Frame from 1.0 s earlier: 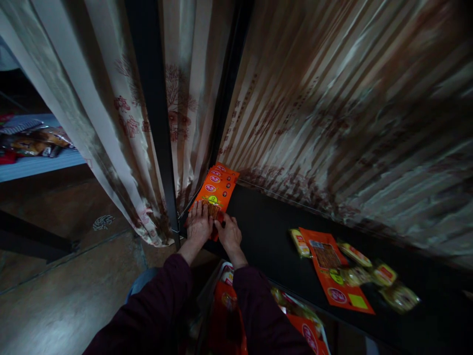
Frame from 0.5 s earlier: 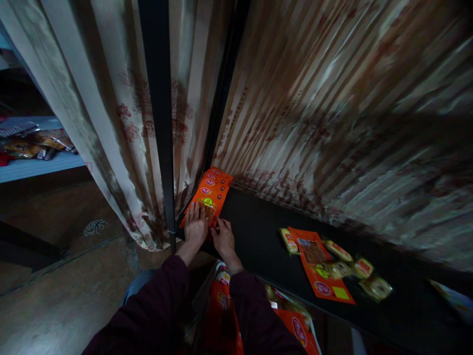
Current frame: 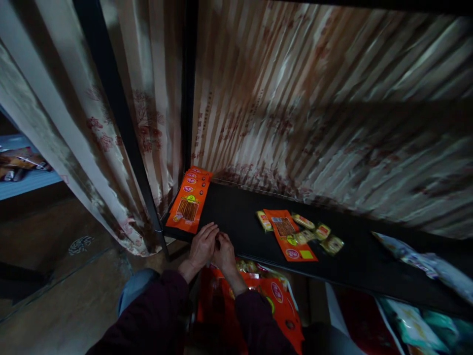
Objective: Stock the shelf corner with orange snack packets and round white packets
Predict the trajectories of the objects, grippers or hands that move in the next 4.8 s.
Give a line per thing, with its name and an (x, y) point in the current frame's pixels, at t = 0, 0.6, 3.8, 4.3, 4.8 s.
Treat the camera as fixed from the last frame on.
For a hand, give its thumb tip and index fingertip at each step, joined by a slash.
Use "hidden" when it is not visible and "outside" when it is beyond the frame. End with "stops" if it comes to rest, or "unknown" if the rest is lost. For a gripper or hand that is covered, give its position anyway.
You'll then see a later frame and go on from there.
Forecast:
orange snack packet: hidden (243, 306) (251, 315) (248, 303) (249, 298)
left hand: (213, 237)/(220, 230) (241, 323)/(240, 291) (234, 319)/(231, 310) (233, 305)/(232, 293) (237, 305)/(234, 293)
right hand: (216, 242)/(210, 233) (257, 292)/(249, 285) (268, 306)/(265, 301) (263, 307)/(261, 296) (263, 305)/(262, 299)

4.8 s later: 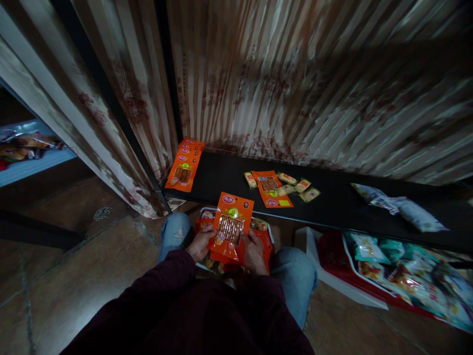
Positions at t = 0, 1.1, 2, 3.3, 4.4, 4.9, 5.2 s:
orange snack packet: (231, 229) (230, 227) (225, 223) (207, 225) (214, 226) (219, 220) (216, 216)
left hand: (220, 232)/(220, 227) (221, 231)/(220, 227) (219, 224)/(212, 213) (200, 217)/(212, 216) (214, 223)/(216, 217) (213, 224)/(209, 213) (210, 218)/(204, 212)
right hand: (241, 232)/(241, 230) (240, 230)/(240, 226) (232, 226)/(231, 218) (215, 230)/(214, 221) (209, 234)/(213, 220) (227, 223)/(223, 223) (225, 216)/(220, 216)

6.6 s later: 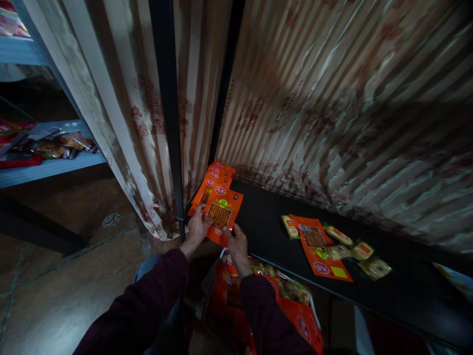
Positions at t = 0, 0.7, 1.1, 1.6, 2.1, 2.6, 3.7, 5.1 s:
orange snack packet: (220, 215) (213, 204) (212, 202) (212, 201) (211, 201) (212, 200) (209, 204) (209, 204)
orange snack packet: (230, 294) (230, 294) (230, 294) (230, 294) (230, 294) (230, 294) (230, 294) (246, 302)
left hand: (205, 215)/(205, 207) (201, 205)/(201, 197) (200, 203)/(201, 195) (202, 203)/(201, 196) (212, 207)/(209, 197) (212, 208)/(209, 197) (228, 238)/(236, 232) (245, 299)/(243, 275)
right hand: (225, 227)/(223, 223) (219, 214)/(218, 215) (218, 213)/(218, 212) (217, 212)/(219, 208) (219, 213)/(224, 202) (219, 213)/(220, 206) (233, 250)/(228, 235) (269, 319)/(265, 304)

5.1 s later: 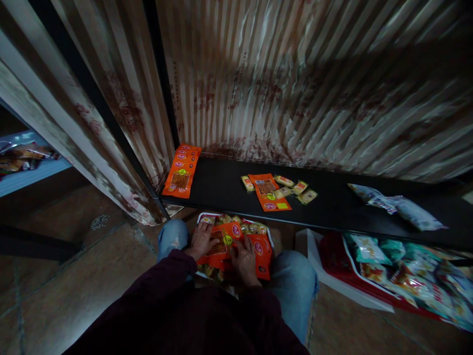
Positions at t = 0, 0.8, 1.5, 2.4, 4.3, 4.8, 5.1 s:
orange snack packet: (220, 244) (220, 239) (226, 236) (230, 233) (221, 224) (224, 228) (222, 225)
left hand: (217, 241)/(214, 226) (214, 226)/(212, 229) (218, 226)/(216, 228) unknown
right hand: (235, 248)/(233, 240) (242, 237)/(246, 230) (239, 236)/(236, 236) (243, 232)/(241, 231) (230, 229)/(235, 218) (234, 230)/(241, 215) (233, 231)/(236, 220)

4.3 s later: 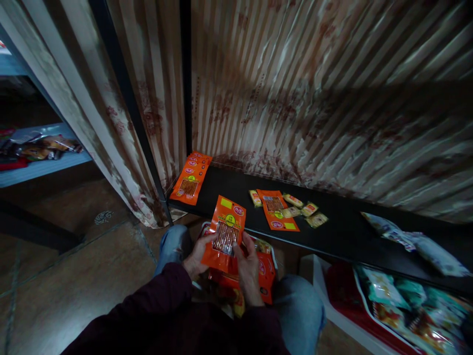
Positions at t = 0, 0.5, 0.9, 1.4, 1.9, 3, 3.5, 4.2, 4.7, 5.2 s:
orange snack packet: (225, 236) (228, 240) (226, 237) (224, 234) (223, 228) (217, 220) (207, 209) (197, 198) (192, 190) (190, 187)
left hand: (220, 235)/(225, 234) (221, 237)/(228, 238) (219, 233)/(227, 233) (215, 227)/(224, 229) (220, 228)/(226, 226) (210, 221)/(206, 214) (195, 208)/(196, 203) (184, 196)/(187, 193) (181, 188)/(181, 182) (179, 187)/(181, 182)
right hand: (235, 242)/(241, 232) (239, 244)/(247, 229) (238, 244)/(242, 234) (233, 243)/(235, 231) (223, 243)/(225, 231) (222, 228)/(220, 226) (209, 215)/(208, 215) (199, 204)/(199, 202) (196, 194)/(195, 194) (195, 193)/(195, 192)

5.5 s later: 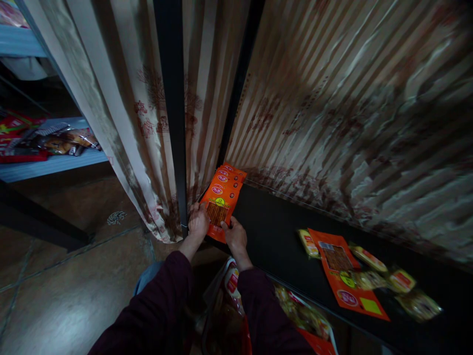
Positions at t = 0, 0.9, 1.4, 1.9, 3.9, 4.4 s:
left hand: (203, 211)/(206, 204) (211, 208)/(210, 202) (220, 215)/(216, 202) (220, 215)/(216, 202) (221, 214)/(218, 201) (224, 213)/(221, 200)
right hand: (223, 223)/(223, 220) (225, 221)/(232, 214) (233, 205)/(236, 200) (235, 194)/(235, 191) unknown

